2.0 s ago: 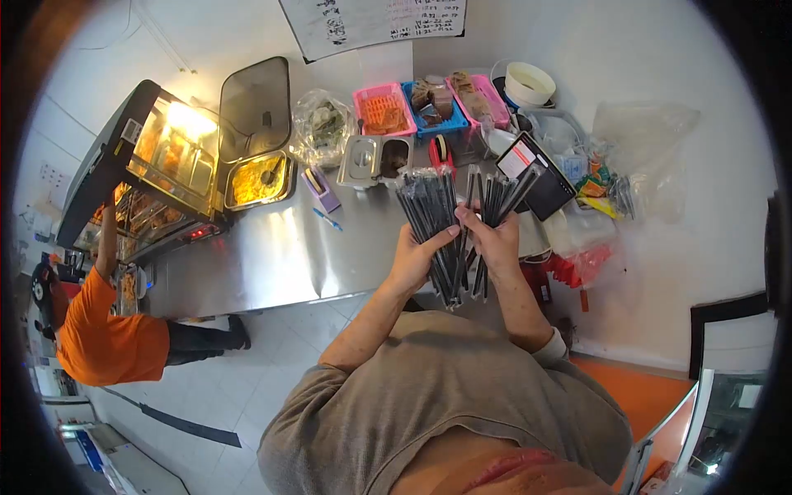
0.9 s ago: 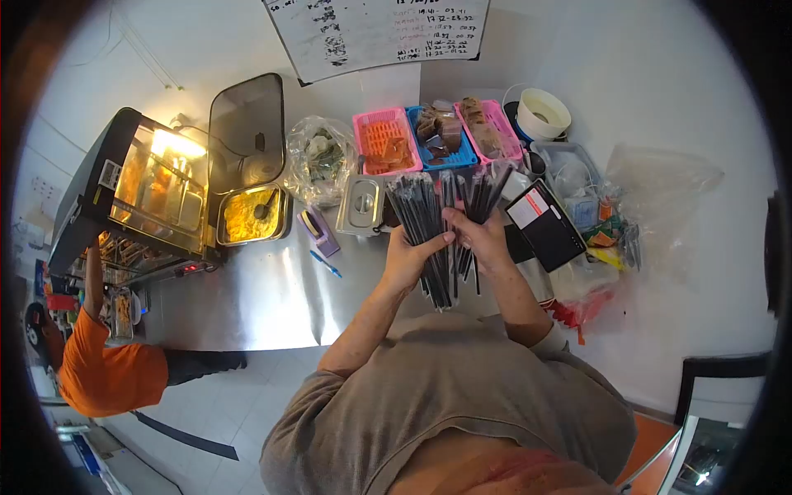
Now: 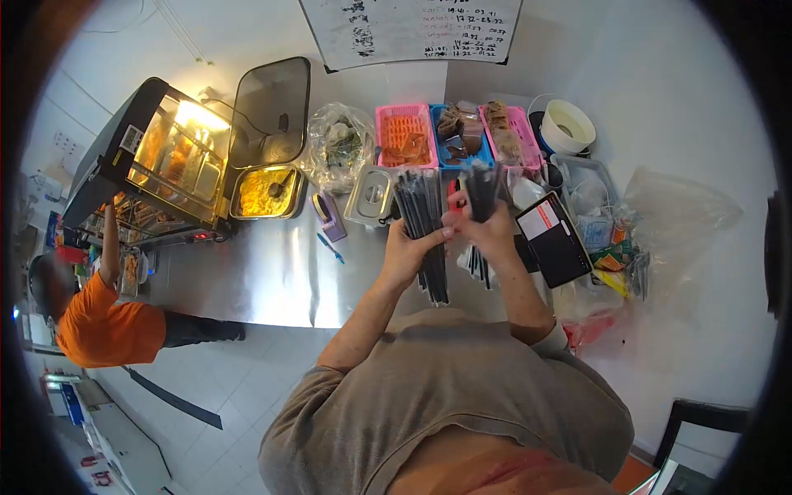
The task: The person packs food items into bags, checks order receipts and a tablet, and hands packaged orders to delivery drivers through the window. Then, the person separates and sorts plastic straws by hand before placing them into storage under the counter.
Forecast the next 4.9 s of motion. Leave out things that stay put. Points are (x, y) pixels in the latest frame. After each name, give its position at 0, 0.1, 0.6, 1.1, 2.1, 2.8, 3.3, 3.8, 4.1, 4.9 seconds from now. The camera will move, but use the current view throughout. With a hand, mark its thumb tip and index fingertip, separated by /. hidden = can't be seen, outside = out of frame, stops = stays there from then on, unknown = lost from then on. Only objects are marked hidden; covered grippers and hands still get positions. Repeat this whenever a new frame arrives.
bundle of black wrapped straws: (479, 213) (473, 215) (478, 209) (485, 204) (470, 207) (472, 204) (468, 207) (466, 212) (486, 209) (455, 232)
bunch of black wrapped straws: (427, 233) (428, 232) (417, 228) (414, 228) (420, 235) (409, 236) (414, 243) (418, 248) (404, 248) (407, 250)
left hand: (447, 230)/(444, 221) (448, 230)/(445, 221) (438, 224)/(437, 214) (435, 219)/(433, 215) (438, 228)/(446, 221) (429, 224)/(434, 213) (430, 236)/(441, 219) (429, 237)/(439, 223) (415, 229)/(419, 217) (419, 238)/(425, 234)
right hand: (456, 206)/(460, 210) (442, 211)/(451, 212) (451, 199)/(454, 199) (467, 185)/(465, 180) (442, 198)/(445, 193) (454, 190)/(454, 186) (441, 200)/(443, 193) (443, 201)/(445, 200) (465, 190)/(465, 185) (435, 215)/(438, 209)

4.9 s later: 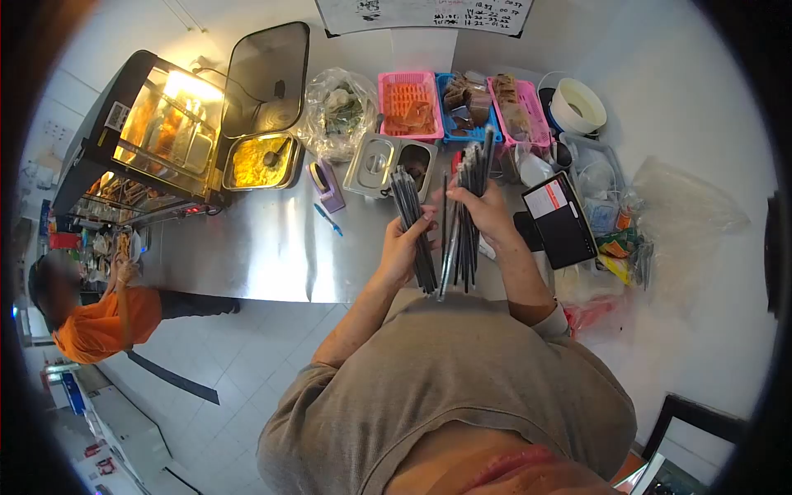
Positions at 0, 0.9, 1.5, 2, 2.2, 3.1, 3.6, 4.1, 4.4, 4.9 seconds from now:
bundle of black wrapped straws: (468, 210) (457, 215) (455, 215) (453, 218) (452, 217) (449, 214) (466, 218) (481, 232) (495, 243) (616, 150)
bunch of black wrapped straws: (415, 228) (422, 234) (419, 234) (420, 232) (420, 230) (411, 239) (420, 243) (451, 264) (471, 266) (451, 248)
left hand: (428, 215)/(434, 210) (433, 221)/(442, 227) (427, 221)/(437, 220) (428, 222)/(433, 217) (425, 220)/(429, 215) (426, 227)/(426, 225) (432, 230)/(437, 227) (459, 244)/(469, 250) (483, 248)/(486, 265) (450, 227)/(456, 219)
right hand: (447, 192)/(449, 185) (432, 205)/(441, 200) (427, 207)/(438, 195) (432, 204)/(442, 193) (433, 204)/(443, 192) (428, 206)/(440, 197) (443, 206)/(445, 195) (459, 222)/(461, 207) (471, 235)/(472, 223) (612, 132)/(610, 132)

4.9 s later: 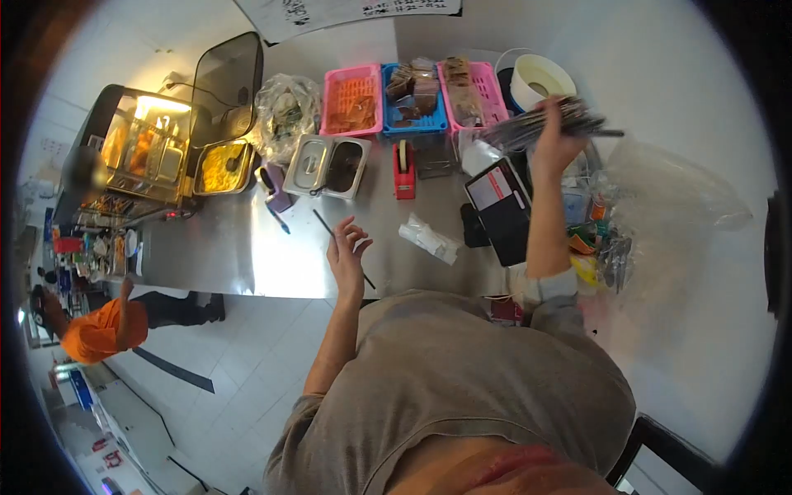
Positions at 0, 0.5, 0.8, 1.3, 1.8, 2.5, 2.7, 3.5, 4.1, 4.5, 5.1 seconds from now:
bundle of black wrapped straws: (544, 124) (526, 109) (524, 119) (520, 123) stops
bunch of black wrapped straws: (344, 249) (351, 234) (356, 225) (389, 265) (425, 424) outside outside hidden hidden hidden hidden
left hand: (339, 228)/(355, 219) (348, 215)/(363, 214) (350, 207)/(368, 207) (399, 239)/(407, 249) (446, 427)/(438, 429) outside outside (291, 342)/(301, 322) (317, 273)/(327, 266) (307, 304)/(315, 297) (252, 402)/(257, 393)
right hand: (537, 102)/(538, 103) (514, 101)/(525, 102) (508, 128)/(539, 124) (549, 246)/(580, 236) outside outside outside (388, 303)/(389, 293) (537, 104)/(546, 106) (516, 116)/(535, 109) (253, 257)/(251, 244)

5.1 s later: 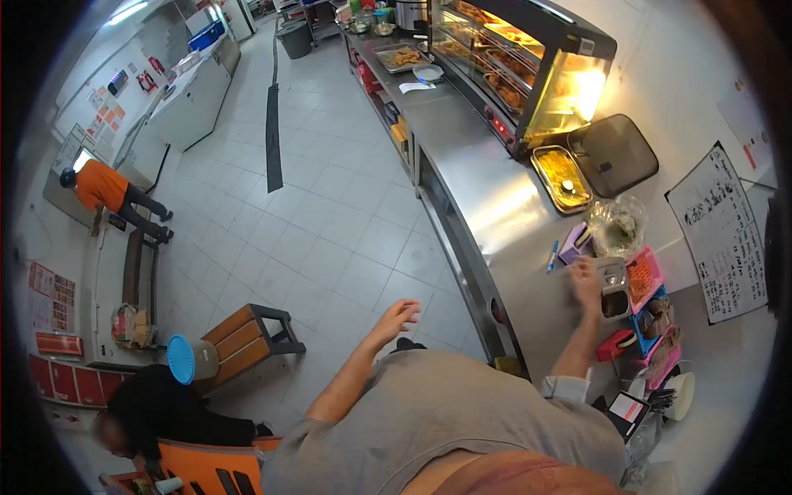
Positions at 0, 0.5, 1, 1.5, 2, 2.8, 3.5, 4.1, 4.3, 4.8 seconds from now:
clear plastic pack of black straws: (291, 484) (291, 484) (291, 484) (291, 484) (291, 484) (283, 487) outside (283, 483) (283, 487) (285, 481)
left hand: (414, 307)/(417, 305) (298, 304)/(307, 303) (222, 315)/(228, 313) (246, 435)/(251, 431) (282, 487)/(292, 492) (260, 481)/outside outside outside outside outside
right hand: (573, 273)/(578, 265) (417, 224)/(425, 212) (227, 231)/(224, 226) (87, 325)/(83, 339) outside outside outside outside outside outside

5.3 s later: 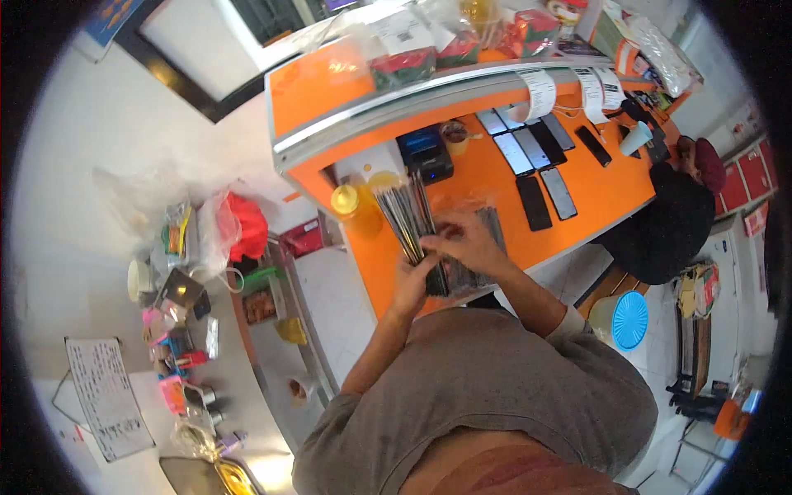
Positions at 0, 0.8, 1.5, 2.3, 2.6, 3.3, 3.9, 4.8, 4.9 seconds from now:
handful of black wrapped straws: (415, 233) (392, 243) (458, 212) (490, 205) (488, 203) (332, 369) (203, 363) (149, 298) (149, 299)
small bunch of black wrapped straws: hidden hidden (398, 237) (450, 235) (435, 242) (279, 326) (178, 395) (180, 401) (175, 393)
left hand: (438, 251)/(440, 246) (414, 254)/(411, 244) (436, 245)/(438, 245) (469, 239)/(477, 244) (454, 241)/(466, 244) (299, 337)/(301, 322) (181, 385)/(184, 380) (177, 390)/(181, 388) (172, 383)/(177, 381)
right hand: (430, 234)/(429, 227) (405, 232)/(407, 239) (450, 200)/(448, 211) (473, 224)/(469, 219) (472, 205)/(467, 209) (320, 378)/(339, 372) (194, 355)/(199, 358) (154, 297)/(154, 292) (156, 296)/(155, 294)

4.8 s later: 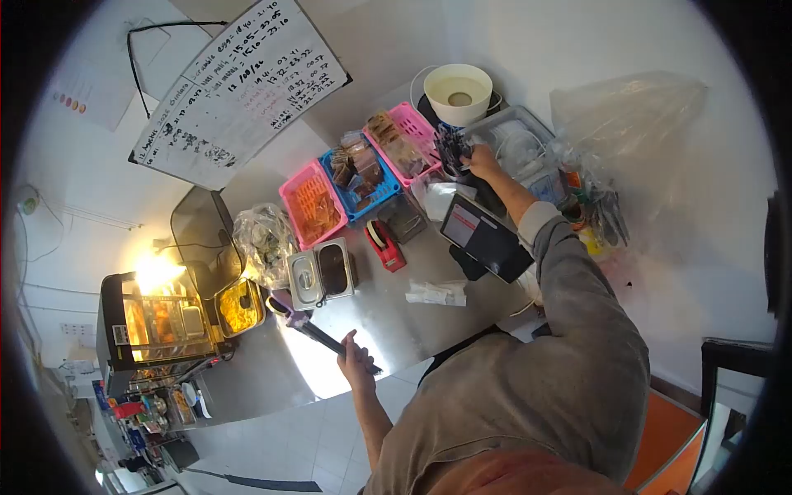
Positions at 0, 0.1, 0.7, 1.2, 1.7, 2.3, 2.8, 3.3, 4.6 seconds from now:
small bunch of black wrapped straws: (337, 345) (346, 338) (465, 409) outside outside hidden hidden hidden hidden
left hand: (351, 337)/(356, 332) (358, 328)/(363, 324) (460, 409)/(446, 408) outside outside outside outside outside unknown
right hand: (460, 160)/(465, 154) (463, 166)/(462, 156) (471, 416)/(473, 382) outside outside outside unknown

